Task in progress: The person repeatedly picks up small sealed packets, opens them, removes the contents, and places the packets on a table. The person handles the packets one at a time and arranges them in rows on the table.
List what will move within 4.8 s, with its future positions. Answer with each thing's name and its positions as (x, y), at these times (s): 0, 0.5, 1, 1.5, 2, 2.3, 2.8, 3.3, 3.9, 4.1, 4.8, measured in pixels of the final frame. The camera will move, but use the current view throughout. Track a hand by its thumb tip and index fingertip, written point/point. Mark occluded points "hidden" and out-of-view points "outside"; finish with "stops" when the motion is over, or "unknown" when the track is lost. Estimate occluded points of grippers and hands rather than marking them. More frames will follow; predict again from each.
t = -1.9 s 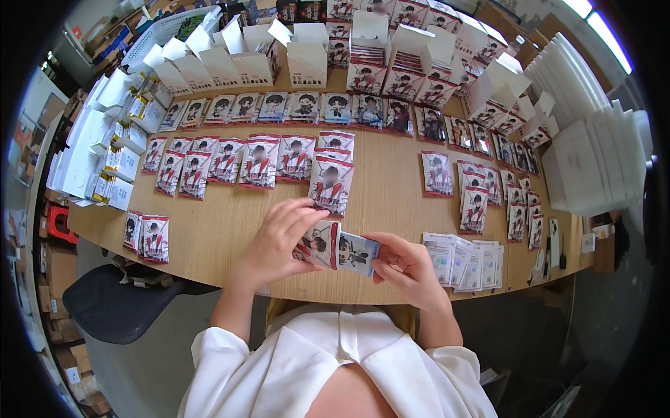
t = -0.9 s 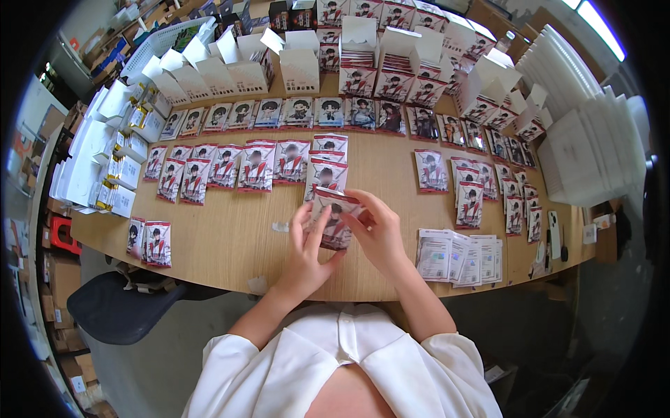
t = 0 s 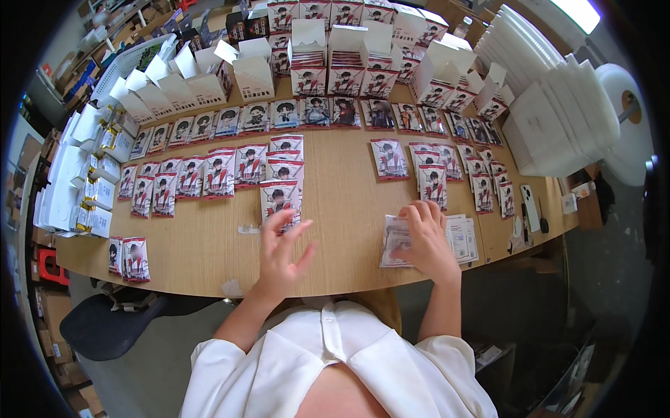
red and white card packet: (398, 241) (332, 244) (330, 250) (327, 227) (283, 222) (285, 221) (290, 254) (255, 275) (139, 256) (143, 251) (143, 261)
left hand: (316, 247)/(308, 220) (345, 259)/(328, 214) (331, 259)/(327, 222) (298, 237)/(294, 199) (244, 203)/(270, 175) (243, 203)/(274, 176) (261, 221)/(295, 217) (226, 274)/(269, 246) (165, 261)/(143, 250) (163, 261)/(144, 248) (260, 249)/(267, 236)
right hand: (397, 251)/(401, 218) (346, 242)/(349, 235) (346, 249)/(344, 242) (348, 246)/(351, 241) (331, 279)/(328, 290) (333, 283)/(325, 286) (322, 270)/(323, 274) (296, 263)/(295, 254) (309, 236)/(300, 221) (319, 240)/(312, 226) (417, 265)/(430, 217)

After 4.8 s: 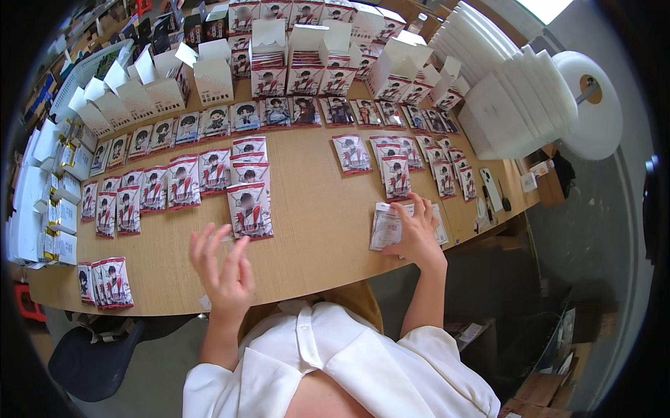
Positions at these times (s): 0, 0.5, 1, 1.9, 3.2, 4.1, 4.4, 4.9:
red and white card packet: (387, 227) (336, 242) (317, 257) (305, 242) (283, 222) (379, 261) (422, 222) (467, 186)
dark character card: hidden hidden hidden (335, 243) (313, 273) hidden hidden hidden
left hand: (235, 256)/(242, 241) (344, 272)/(324, 224) (321, 269)/(314, 233) (309, 255)/(297, 215) (250, 216)/(297, 208) (368, 228)/(369, 251) (352, 199)/(389, 227) (344, 207)/(360, 215)
right hand: (389, 254)/(397, 206) (337, 255)/(344, 234) (334, 252)/(327, 243) (343, 249)/(348, 241) (321, 285)/(333, 292) (386, 292)/(386, 238) (417, 233)/(438, 201) (459, 185)/(478, 181)

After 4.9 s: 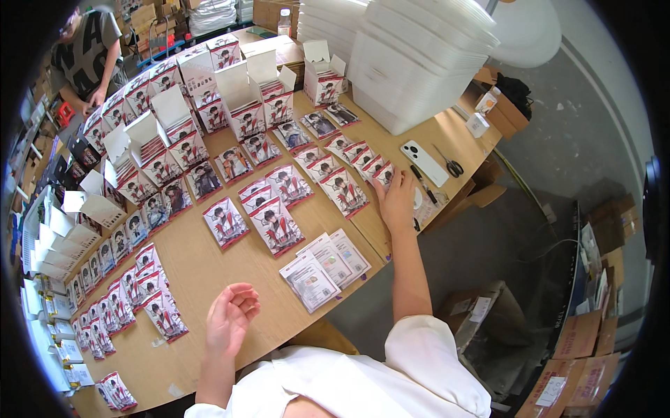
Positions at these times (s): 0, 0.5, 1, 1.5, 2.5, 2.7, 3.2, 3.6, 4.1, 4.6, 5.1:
red and white card packet: (309, 281) (300, 279) (299, 277) (209, 340) (192, 362) (193, 360) (182, 354) (168, 350) (169, 350) (203, 377) (195, 364)
left hand: (224, 290)/(246, 288) (218, 301)/(232, 298) (209, 330)/(220, 325) (224, 352)/(203, 317) (227, 354)/(187, 337) (223, 351)/(189, 339) (168, 339)/(185, 316) (150, 339)/(166, 317) (153, 339)/(172, 317) (183, 334)/(230, 331) (175, 357)/(200, 306)
right hand: (375, 182)/(396, 165) (304, 296)/(321, 265) (303, 293)/(320, 258) (232, 344)/(214, 326) (213, 350)/(202, 351) (217, 354)/(205, 354) (219, 364)/(212, 367) (227, 379)/(220, 390) (222, 386)/(216, 395) (233, 382)/(190, 368) (230, 366)/(192, 335)

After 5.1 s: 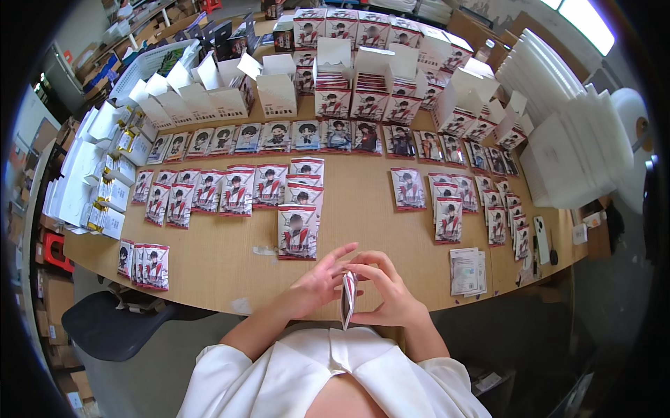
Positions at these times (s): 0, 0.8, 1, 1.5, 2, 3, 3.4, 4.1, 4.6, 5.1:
red and white card packet: (348, 299) (306, 239) (249, 197) (268, 204) (261, 205) (266, 205) stops
red and white card packet: (464, 271) (464, 271) (464, 271) (464, 271) (464, 266) (352, 279) (356, 305) (348, 284) (349, 293) (351, 291)
left hand: (327, 282)/(353, 244) (289, 250)/(283, 233) (246, 207)/(238, 196) (262, 211)/(251, 193) (255, 213)/(247, 198) (375, 303)/(357, 256) (360, 307)/(357, 271) (352, 299)/(348, 258) (353, 301)/(350, 267) (355, 291)/(352, 264)
right hand: (346, 313)/(347, 267) (340, 258)/(348, 242) (339, 253)/(343, 238) (347, 255)/(349, 243) (455, 275)/(473, 263) (376, 304)/(375, 282) (369, 309)/(366, 293) (365, 293)/(368, 279) (372, 292)/(369, 290) (363, 296)/(365, 289)

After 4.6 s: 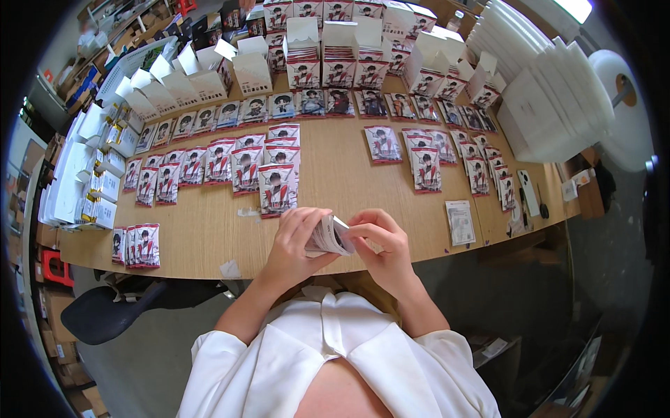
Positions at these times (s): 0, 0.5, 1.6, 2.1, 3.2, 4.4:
red and white card packet: (329, 236) (330, 234) (292, 210) (320, 201) (390, 195) (410, 184)
dark character card: hidden hidden (308, 266) (326, 256) (400, 237) (412, 231)
left hand: (337, 251)/(328, 212) (337, 239)/(328, 205) (257, 191)/(290, 170) (279, 182)/(313, 166) (361, 169)/(385, 170) (397, 181)/(405, 188)
right hand: (353, 237)/(348, 232) (345, 243)/(346, 235) (331, 279)/(321, 289) (349, 275)/(339, 274) (408, 252)/(411, 246) (413, 239)/(428, 237)

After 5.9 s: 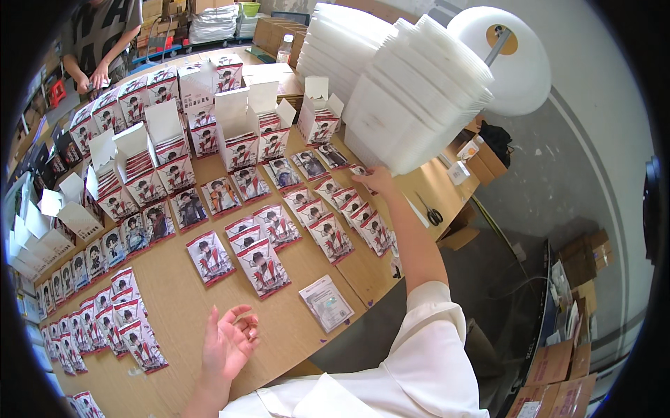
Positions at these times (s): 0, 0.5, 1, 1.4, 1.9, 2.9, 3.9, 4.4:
red and white card packet: (327, 303) (327, 303) (320, 304) (206, 375) (188, 401) (197, 403) (163, 389) (173, 394)
left hand: (209, 306)/(244, 308) (211, 309)/(236, 310) (247, 331)/(251, 315) (236, 377)/(192, 353) (211, 392)/(171, 378) (218, 400)/(184, 393) (135, 389)/(136, 361) (144, 390)/(155, 365)
right hand: (351, 179)/(364, 176) (354, 195)/(362, 186) (322, 317)/(332, 296) (246, 380)/(230, 370) (203, 403)/(195, 399) (214, 405)/(206, 404) outside outside

